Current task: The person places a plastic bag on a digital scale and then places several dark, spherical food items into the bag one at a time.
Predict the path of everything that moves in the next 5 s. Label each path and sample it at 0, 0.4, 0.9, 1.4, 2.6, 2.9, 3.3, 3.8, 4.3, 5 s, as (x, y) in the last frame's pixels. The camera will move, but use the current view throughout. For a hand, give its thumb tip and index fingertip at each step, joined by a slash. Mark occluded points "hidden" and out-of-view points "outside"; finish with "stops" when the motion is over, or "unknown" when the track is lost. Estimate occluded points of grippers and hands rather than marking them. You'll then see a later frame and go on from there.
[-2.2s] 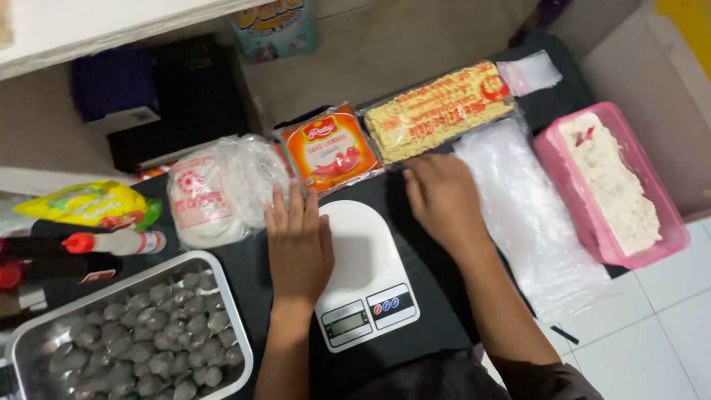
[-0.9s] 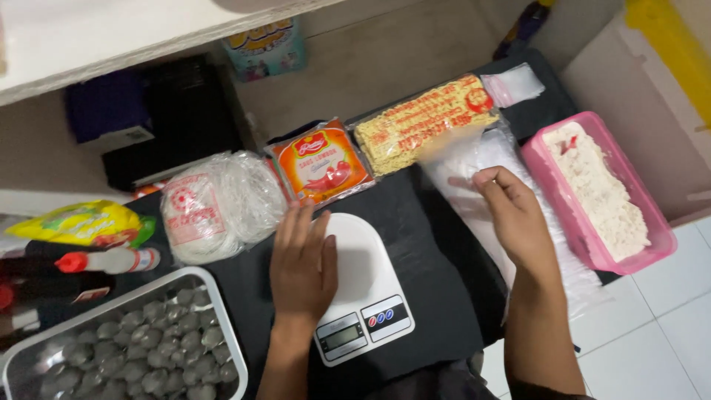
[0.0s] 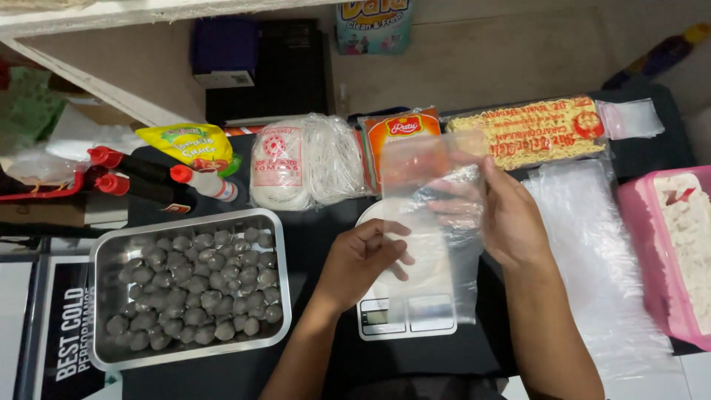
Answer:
clear plastic bag: (435, 217) (412, 247) (395, 175) (391, 178) (389, 173) (393, 176) (394, 174) (392, 172) (408, 180) (395, 198)
left hand: (405, 245)/(410, 232) (353, 192)/(367, 194) (384, 225)/(391, 217) (367, 202)/(371, 188) (391, 233)/(387, 232) (395, 234)/(394, 232) (392, 232)/(391, 224) (372, 220)/(376, 220) (370, 221)/(374, 215) (383, 232)/(386, 240)
right hand: (492, 156)/(452, 153) (427, 193)/(404, 198) (451, 137)/(430, 160) (433, 200)/(436, 179) (417, 242)/(419, 221) (427, 236)/(428, 217) (438, 221)/(439, 208) (406, 236)/(400, 230) (409, 245)/(397, 251) (443, 219)/(437, 233)

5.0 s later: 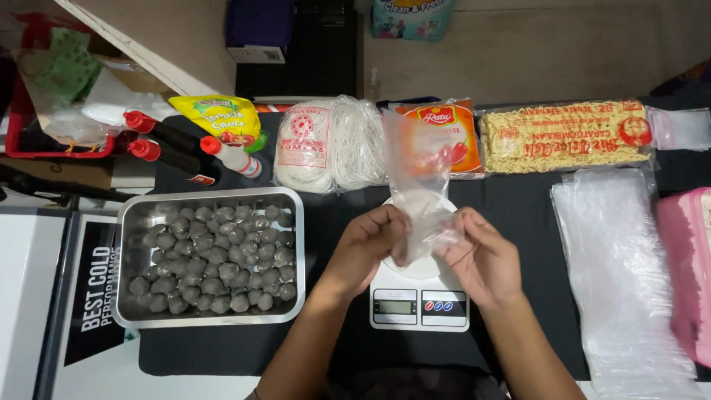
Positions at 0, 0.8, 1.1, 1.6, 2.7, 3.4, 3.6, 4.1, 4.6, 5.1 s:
clear plastic bag: (420, 189) (420, 195) (426, 188) (430, 184) (435, 172) (434, 191) (437, 189) (444, 202) (425, 233) (429, 212)
left hand: (404, 223)/(406, 231) (384, 208)/(393, 217) (396, 223)/(399, 226) (396, 228)/(400, 226) (390, 221)/(390, 200) (394, 200)/(379, 216) (412, 224)/(393, 217) (401, 228)/(406, 217) (405, 242)/(406, 250) (439, 265)/(419, 229)
right hand: (467, 215)/(460, 229) (457, 222)/(448, 219) (492, 205)/(484, 202) (479, 222)/(474, 212) (460, 218)/(462, 216) (443, 245)/(445, 248) (452, 234)/(456, 229) (445, 232)/(439, 229) (458, 240)/(449, 258) (455, 248)/(459, 217)

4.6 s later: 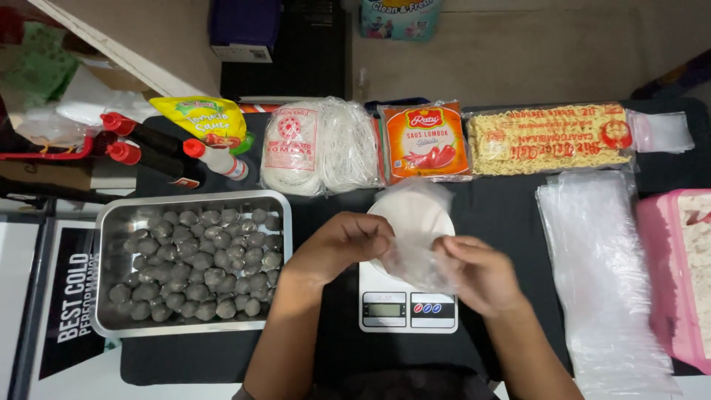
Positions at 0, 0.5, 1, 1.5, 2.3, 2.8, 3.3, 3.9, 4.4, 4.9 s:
clear plastic bag: (416, 236) (419, 215) (413, 192) (401, 183) (461, 187) (428, 179) (413, 192) (411, 198) (391, 226) (409, 252)
left hand: (395, 245)/(396, 253) (429, 268)/(410, 232) (386, 202)/(379, 186) (370, 210)/(384, 194) (352, 244)/(405, 231) (381, 215)/(394, 186) (372, 219)/(389, 198) (385, 228)/(374, 215) (389, 254)/(395, 251) (376, 242)/(382, 251)
right hand: (448, 241)/(439, 259) (445, 250)/(449, 219) (450, 225)/(453, 197) (411, 249)/(440, 208) (552, 160)/(519, 135) (420, 229)/(428, 209) (443, 230)/(453, 221) (439, 232)/(454, 227) (438, 235)/(435, 234) (462, 230)/(433, 256)

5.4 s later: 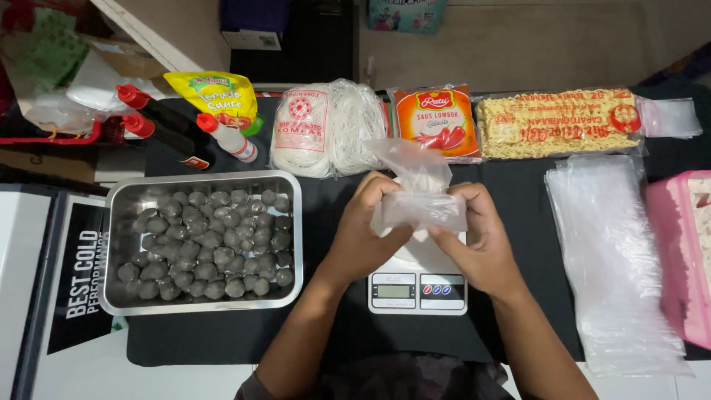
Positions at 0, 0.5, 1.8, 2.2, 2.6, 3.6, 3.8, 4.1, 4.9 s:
clear plastic bag: (416, 191) (407, 189) (434, 179) (435, 173) (436, 166) (433, 248) (435, 223) (433, 209) (444, 236)
left hand: (414, 224)/(403, 199) (373, 194)/(378, 178) (366, 189)/(374, 174) (393, 194)/(373, 204) (391, 199)/(382, 187) (403, 243)/(403, 261) (416, 258)/(410, 236) (407, 225)/(402, 223) (398, 234)/(440, 228)
right hand: (431, 230)/(447, 206) (437, 206)/(449, 214) (443, 231)/(477, 216) (428, 221)/(444, 206) (446, 218)/(454, 220) (488, 237)/(475, 259) (481, 256)/(474, 233) (465, 227)/(481, 224) (493, 195)/(484, 164)

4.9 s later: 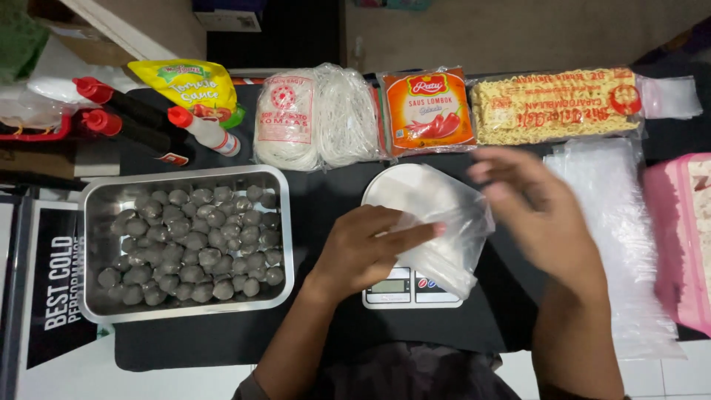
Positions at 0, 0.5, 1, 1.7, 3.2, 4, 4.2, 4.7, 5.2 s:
clear plastic bag: (439, 233) (410, 181) (409, 185) (424, 239) (414, 188) (396, 208) (403, 206) (408, 217) (413, 210)
left hand: (391, 232)/(435, 226) (389, 205)/(398, 185) (398, 209)/(382, 199) (397, 213)/(399, 216) (387, 200)/(391, 192) (370, 195)/(372, 178) (409, 209)/(387, 179) (380, 225)/(389, 170) (421, 244)/(401, 233)
right hand: (490, 190)/(480, 155) (431, 219)/(464, 192) (431, 219)/(445, 208) (456, 236)/(458, 249) (449, 196)/(451, 198) (420, 218)/(415, 206) (432, 199)/(429, 192) (416, 220)/(418, 185) (437, 180)/(437, 172)

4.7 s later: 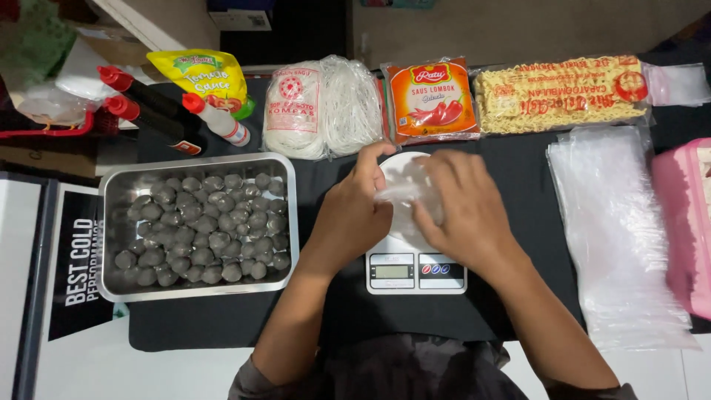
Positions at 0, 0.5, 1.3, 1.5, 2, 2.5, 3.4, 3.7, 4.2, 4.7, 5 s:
clear plastic bag: (409, 198) (414, 190) (410, 193) (408, 195) (413, 187) (412, 193) (411, 191) (416, 194) (429, 184) (448, 184) (437, 192)
left hand: (381, 205)/(390, 152) (421, 223)/(402, 213) (409, 198)/(406, 168) (379, 184)/(394, 174) (408, 212)/(399, 208) (420, 214)/(409, 185) (403, 212)/(401, 198) (422, 221)/(415, 197) (401, 207)/(393, 172) (425, 225)/(427, 221) (392, 213)/(391, 184)
right hand: (417, 201)/(418, 165) (437, 162)/(437, 154) (427, 187)/(423, 174) (429, 190)/(417, 176) (424, 185)/(424, 130) (432, 199)/(428, 194) (432, 206)/(427, 196) (410, 228)/(431, 154) (419, 213)/(447, 158) (433, 212)/(464, 198) (421, 220)/(455, 189)

